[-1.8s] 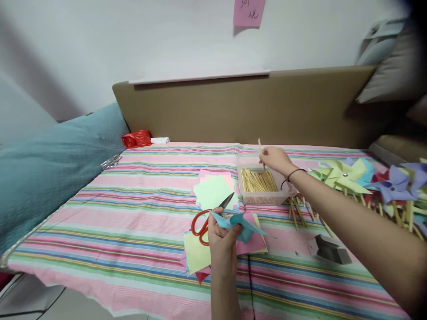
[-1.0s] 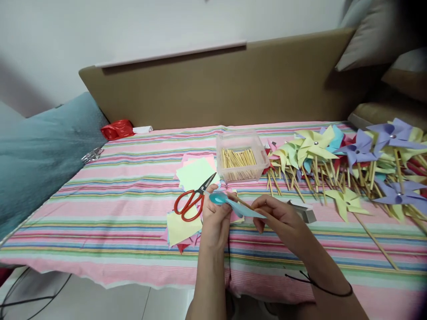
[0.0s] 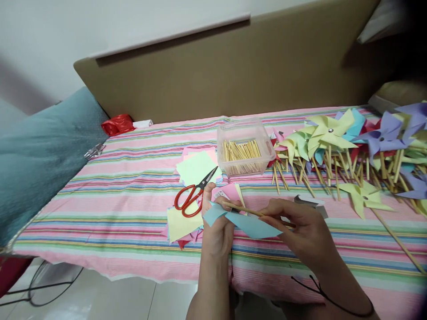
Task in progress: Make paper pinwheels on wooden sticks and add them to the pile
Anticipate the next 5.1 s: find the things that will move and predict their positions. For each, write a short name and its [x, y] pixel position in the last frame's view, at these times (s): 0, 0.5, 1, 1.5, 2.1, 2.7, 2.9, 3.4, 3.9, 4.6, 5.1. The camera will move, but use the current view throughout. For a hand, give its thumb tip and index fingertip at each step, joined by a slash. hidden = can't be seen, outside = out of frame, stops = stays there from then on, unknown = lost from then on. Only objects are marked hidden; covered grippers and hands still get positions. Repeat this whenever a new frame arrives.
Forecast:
blue paper pinwheel head: [239, 220] [238, 217] [238, 218] [237, 216] [235, 230] [230, 237] [229, 228] [215, 185] [228, 177] [244, 164] outside
wooden stick: [258, 214] [255, 212] [254, 213] [261, 217] [249, 221] [248, 224] [248, 221] [239, 209] [251, 202] [269, 194] outside
left hand: [233, 208]/[209, 180] [229, 204]/[209, 180] [231, 207]/[209, 187] [230, 205]/[206, 187] [229, 215]/[203, 183] [213, 209]/[199, 184] [221, 209]/[202, 185] [217, 186]/[195, 188] [222, 185]/[209, 184] [232, 179]/[222, 181] [248, 178]/[237, 178]
right hand: [258, 216]/[261, 225] [259, 215]/[260, 224] [259, 215]/[259, 224] [255, 219]/[252, 225] [253, 226]/[257, 235] [250, 228]/[255, 238] [250, 223]/[253, 232] [247, 218]/[248, 223] [256, 209]/[258, 217] [275, 200]/[275, 207] outside

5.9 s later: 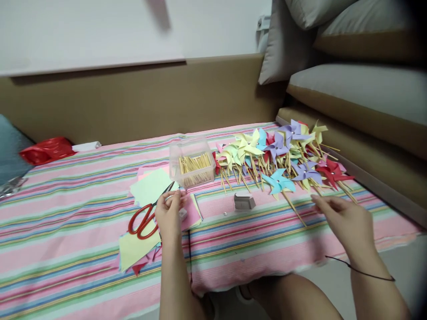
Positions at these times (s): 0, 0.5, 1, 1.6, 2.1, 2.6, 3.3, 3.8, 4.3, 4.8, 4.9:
pink paper square: [190, 212] [190, 212] [190, 212] [180, 214] [199, 190] [208, 190] [198, 218] [192, 214] [192, 210] [195, 209] [196, 208]
small white printed packet: [183, 213] [182, 211] [154, 208] [153, 207] [175, 210] [182, 213] hidden hidden hidden hidden hidden
left hand: [181, 190]/[176, 193] [188, 218]/[178, 206] [159, 210]/[141, 206] [155, 208]/[133, 210] [180, 212]/[162, 202] [186, 223]/[176, 205] [168, 200]/[192, 200] [188, 210]/[184, 202] [189, 209]/[186, 200] [192, 209]/[189, 200] [193, 208]/[190, 201]
right hand: [314, 196]/[317, 207] [197, 216]/[190, 215] [189, 232]/[183, 226] [188, 223]/[187, 229] [206, 194]/[207, 196] [210, 196]/[217, 186] [219, 206]/[206, 216] [207, 217]/[201, 218] [201, 210]/[203, 209] stops

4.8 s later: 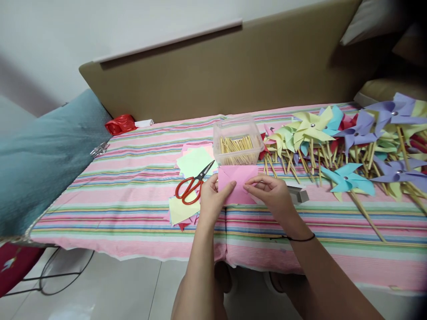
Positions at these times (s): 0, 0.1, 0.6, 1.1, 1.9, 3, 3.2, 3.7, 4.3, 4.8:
pink paper square: [238, 184] [238, 183] [236, 180] [243, 189] [245, 201] [244, 202] [245, 202] [246, 207] [244, 194] [245, 196]
left hand: [237, 182]/[232, 175] [238, 182]/[233, 175] [239, 180]/[225, 173] [233, 176]/[229, 176] [243, 193]/[245, 192] [245, 196]/[239, 189] [246, 197]/[238, 187] [247, 205]/[231, 189] [241, 190]/[221, 181] [246, 192]/[225, 180]
right hand: [244, 188]/[247, 186] [244, 187]/[248, 185] [245, 183]/[255, 164] [248, 185]/[258, 167] [246, 194]/[250, 175] [243, 196]/[249, 174] [245, 198]/[249, 176] [246, 203]/[246, 177] [247, 188]/[257, 165] [247, 194]/[254, 169]

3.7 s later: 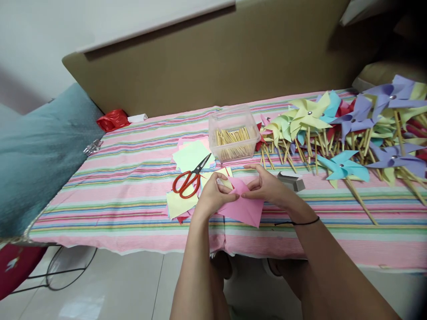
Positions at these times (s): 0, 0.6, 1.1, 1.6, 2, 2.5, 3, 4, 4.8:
pink paper square: [242, 198] [240, 185] [241, 188] [241, 187] [226, 169] [228, 169] [235, 170] [238, 167] [238, 168]
left hand: [243, 196]/[227, 181] [237, 182]/[217, 174] [242, 183]/[221, 173] [241, 182]/[220, 172] [219, 168]/[206, 172] [224, 168]/[208, 170] [233, 170]/[211, 170] stops
right hand: [242, 195]/[242, 168] [243, 180]/[253, 156] [243, 186]/[250, 161] [243, 183]/[249, 160] [259, 170]/[257, 169] [235, 184]/[234, 182] [237, 174]/[242, 172] [240, 171]/[259, 158] [239, 172]/[259, 158]

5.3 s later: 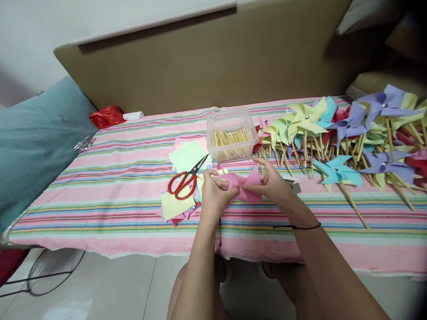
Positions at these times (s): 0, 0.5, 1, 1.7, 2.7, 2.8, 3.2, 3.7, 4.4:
pink paper square: [242, 187] [243, 190] [246, 171] [225, 172] [234, 171] [235, 171] [236, 171] [237, 171] [240, 173]
left hand: [240, 187]/[219, 176] [243, 192]/[223, 178] [243, 173]/[226, 167] [220, 170]/[208, 171] [234, 172]/[211, 172] [235, 172]/[211, 172] [236, 172]/[213, 171] [237, 173]/[213, 172] [237, 175]/[219, 170]
right hand: [244, 187]/[251, 158] [246, 192]/[248, 163] [250, 169]/[264, 157] [253, 172]/[252, 151] [238, 174]/[256, 166] [239, 174]/[261, 162] [240, 172]/[260, 159] [240, 173]/[261, 160] [243, 175]/[258, 160]

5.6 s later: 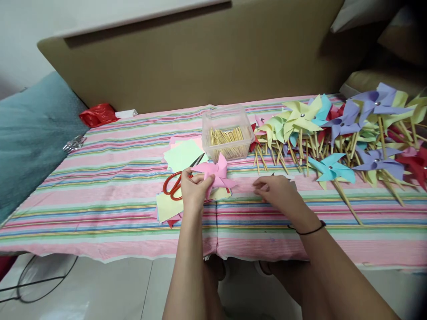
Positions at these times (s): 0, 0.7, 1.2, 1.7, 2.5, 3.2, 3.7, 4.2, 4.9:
pink paper square: [217, 175] [224, 173] [232, 169] [231, 167] [236, 166] [240, 168] [243, 175] [245, 177] [246, 177]
small metal pin: hidden [250, 179] [242, 175] [240, 176] [241, 173] hidden hidden hidden hidden
left hand: [215, 174]/[196, 170] [221, 173]/[204, 169] [235, 172]/[214, 167] [237, 172]/[214, 168] [241, 173]/[231, 175] [243, 175]/[235, 176] [243, 177]/[238, 176] [244, 177]/[239, 176] [250, 182]/[240, 178]
right hand: [257, 188]/[254, 188] [250, 177]/[255, 180] [243, 176]/[244, 173] [241, 174]/[241, 176] [243, 173]/[242, 175] [243, 176]/[257, 159] [244, 177]/[260, 151] [243, 177]/[261, 151] [245, 176]/[257, 157]

